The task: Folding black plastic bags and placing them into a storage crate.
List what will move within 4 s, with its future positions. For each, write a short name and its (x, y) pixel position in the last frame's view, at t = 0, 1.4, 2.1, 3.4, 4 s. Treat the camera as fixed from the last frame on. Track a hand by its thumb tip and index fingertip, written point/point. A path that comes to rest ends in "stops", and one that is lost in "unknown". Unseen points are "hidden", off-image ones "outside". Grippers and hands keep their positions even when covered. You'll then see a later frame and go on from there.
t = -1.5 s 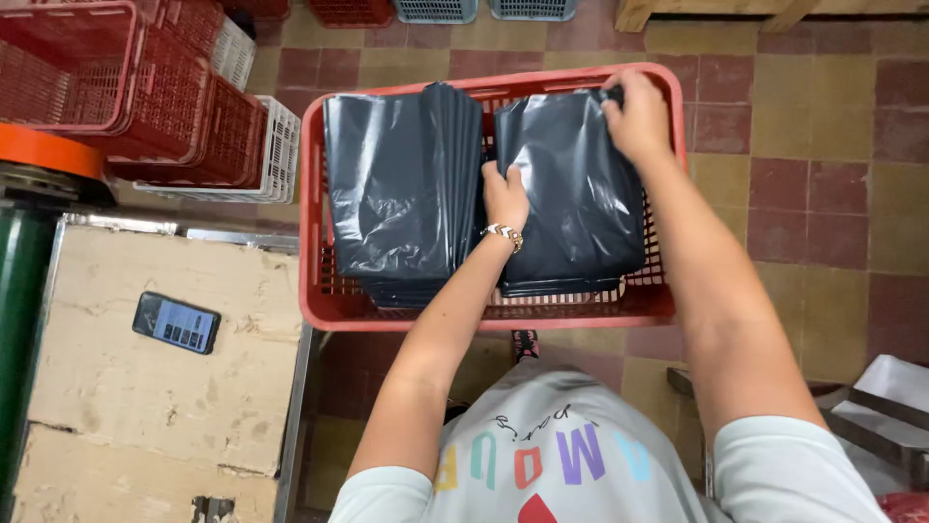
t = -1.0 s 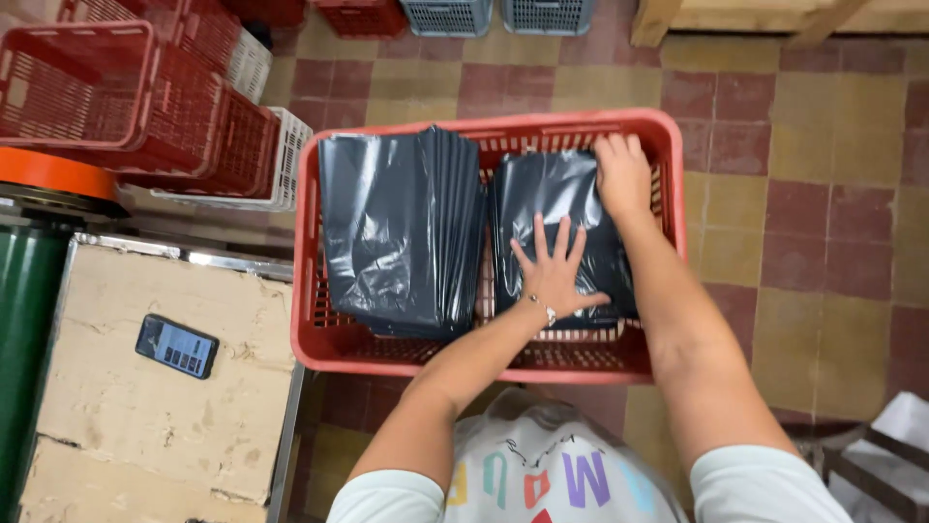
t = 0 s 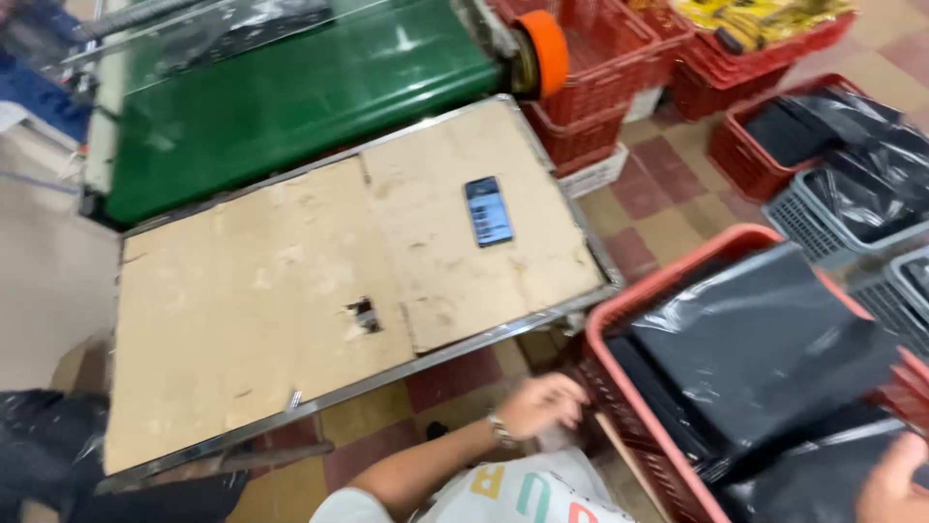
black plastic bag: (247, 29) (247, 29) (247, 29) (272, 132) (320, 238)
left hand: (580, 409)/(586, 405) (253, 309)/(252, 311) (251, 279)/(255, 279) (179, 179)/(193, 180) (131, 376)/(154, 372)

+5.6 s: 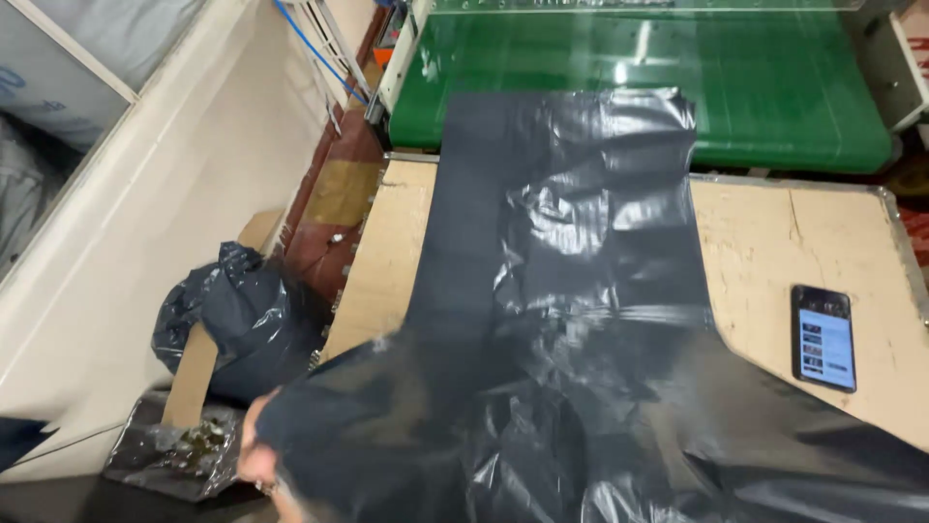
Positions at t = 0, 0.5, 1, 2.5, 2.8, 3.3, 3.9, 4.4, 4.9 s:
black plastic bag: (559, 320) (563, 212) (566, 222) (554, 263) (559, 262) (579, 279) (573, 302) (561, 318) (558, 309)
left hand: (281, 419)/(284, 371) (428, 264)/(409, 268) (410, 298)/(406, 303) (557, 239)/(560, 209) (562, 231)/(561, 203) (503, 219)/(490, 207) (451, 214)/(441, 194) (456, 218)/(454, 200) (419, 253)/(425, 252)

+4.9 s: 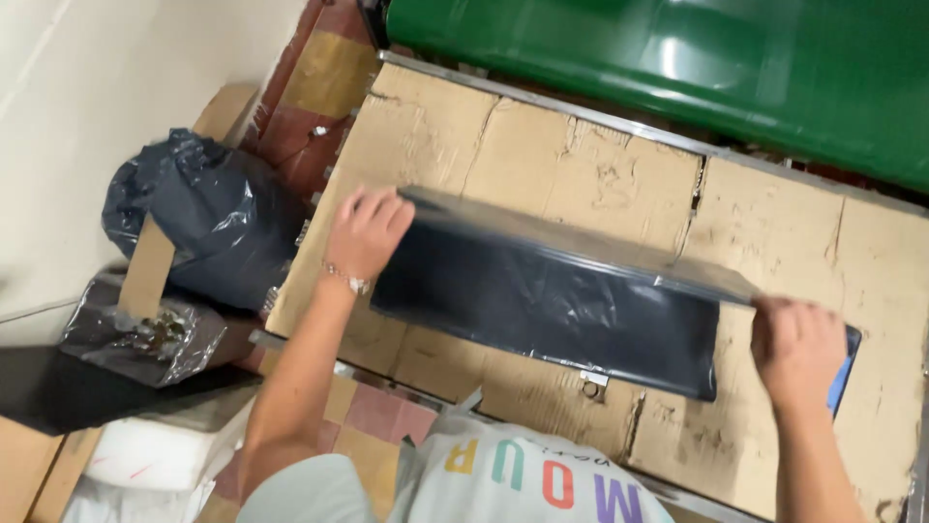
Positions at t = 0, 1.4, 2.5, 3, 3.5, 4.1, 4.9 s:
black plastic bag: (552, 298) (555, 307) (625, 323) (619, 319) (605, 322) (650, 367) outside
left hand: (400, 210)/(408, 210) (513, 283)/(501, 228) (531, 287)/(517, 296) (598, 267)/(585, 258) (626, 237)/(632, 227) (695, 300)/(697, 281) outside
right hand: (770, 305)/(756, 295) (604, 289)/(642, 253) (616, 376)/(596, 371) (682, 334)/(717, 323) (685, 317)/(696, 320) (702, 353)/(736, 329) outside

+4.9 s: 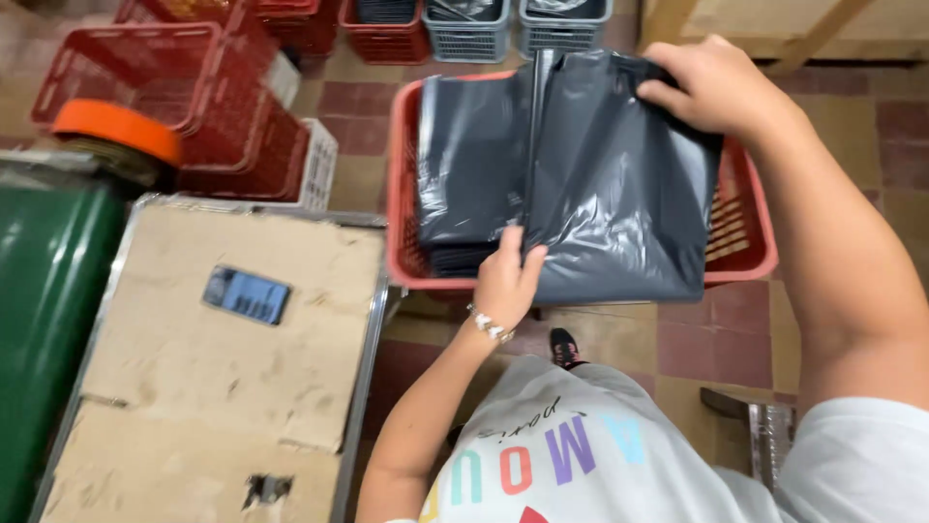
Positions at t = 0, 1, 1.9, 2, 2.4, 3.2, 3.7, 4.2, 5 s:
black plastic bag: (621, 177) (644, 171) hidden hidden hidden hidden hidden hidden hidden
left hand: (537, 250)/(523, 239) (707, 228)/(658, 172) (377, 441)/(384, 441) (340, 492)/(346, 492) outside outside outside outside outside
right hand: (639, 95)/(641, 76) (632, 118)/(622, 106) (382, 345)/(370, 337) (300, 416)/(283, 405) (220, 462)/(205, 427) (204, 469)/(206, 427) (202, 473)/(191, 437) (209, 463)/(191, 431) (219, 459)/(199, 432)

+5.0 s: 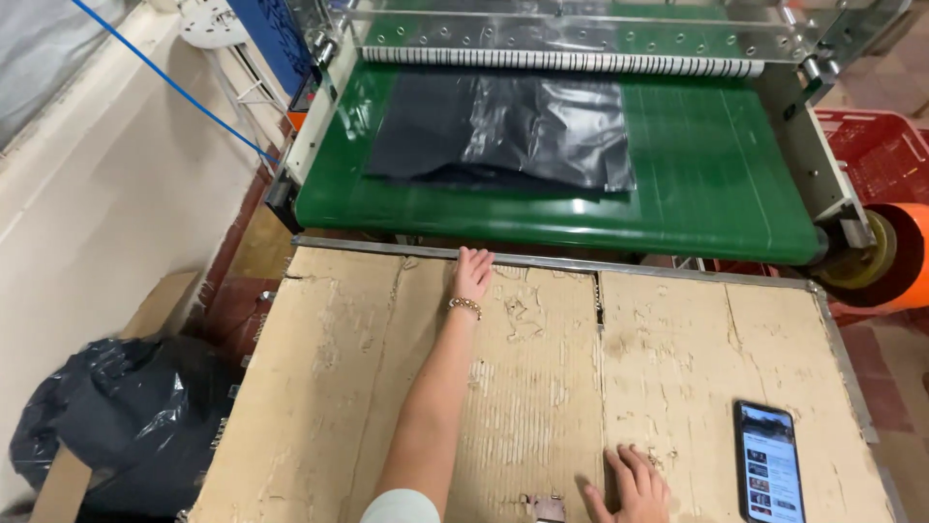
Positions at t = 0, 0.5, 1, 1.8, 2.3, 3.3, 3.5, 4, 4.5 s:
black plastic bag: (501, 123) (495, 201) (454, 367) (474, 366) (475, 359) (478, 383) (479, 386) (476, 415) outside
left hand: (460, 247)/(477, 248) (467, 269)/(471, 269) (401, 499)/(429, 491) (319, 463)/(297, 451) outside (306, 436)/(295, 440) (338, 450)/(309, 442) (315, 481)/(316, 494) (187, 522)/(186, 475)
right hand: (585, 484)/(609, 450) (613, 450)/(614, 435) (648, 398)/(625, 382) (607, 457)/(620, 460) (624, 457)/(631, 463) (607, 485)/(616, 452) (599, 486)/(611, 452) outside/(610, 511) outside

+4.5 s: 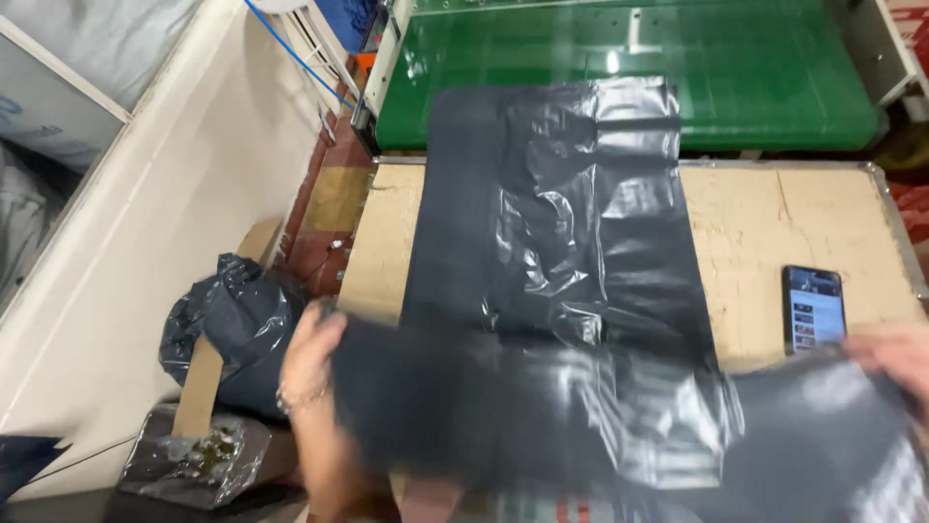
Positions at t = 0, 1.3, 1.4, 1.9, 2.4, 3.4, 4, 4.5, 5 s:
black plastic bag: (559, 298) (553, 265) (552, 266) (551, 281) (547, 254) (548, 303) (548, 314) (541, 319) (542, 340)
left hand: (342, 319)/(333, 298) (543, 401)/(536, 355) (509, 379)/(493, 337) (510, 262)/(495, 232) (518, 230)/(505, 204) (399, 240)/(394, 222) (422, 222)/(428, 213) (391, 311)/(394, 313) (471, 385)/(468, 363)
right hand: (873, 379)/(855, 370) (562, 415)/(552, 373) (590, 390)/(594, 348) (592, 271)/(608, 242) (635, 176)/(675, 163) (702, 236)/(674, 228) (641, 219)/(644, 207) (718, 331)/(721, 331) (612, 397)/(621, 371)

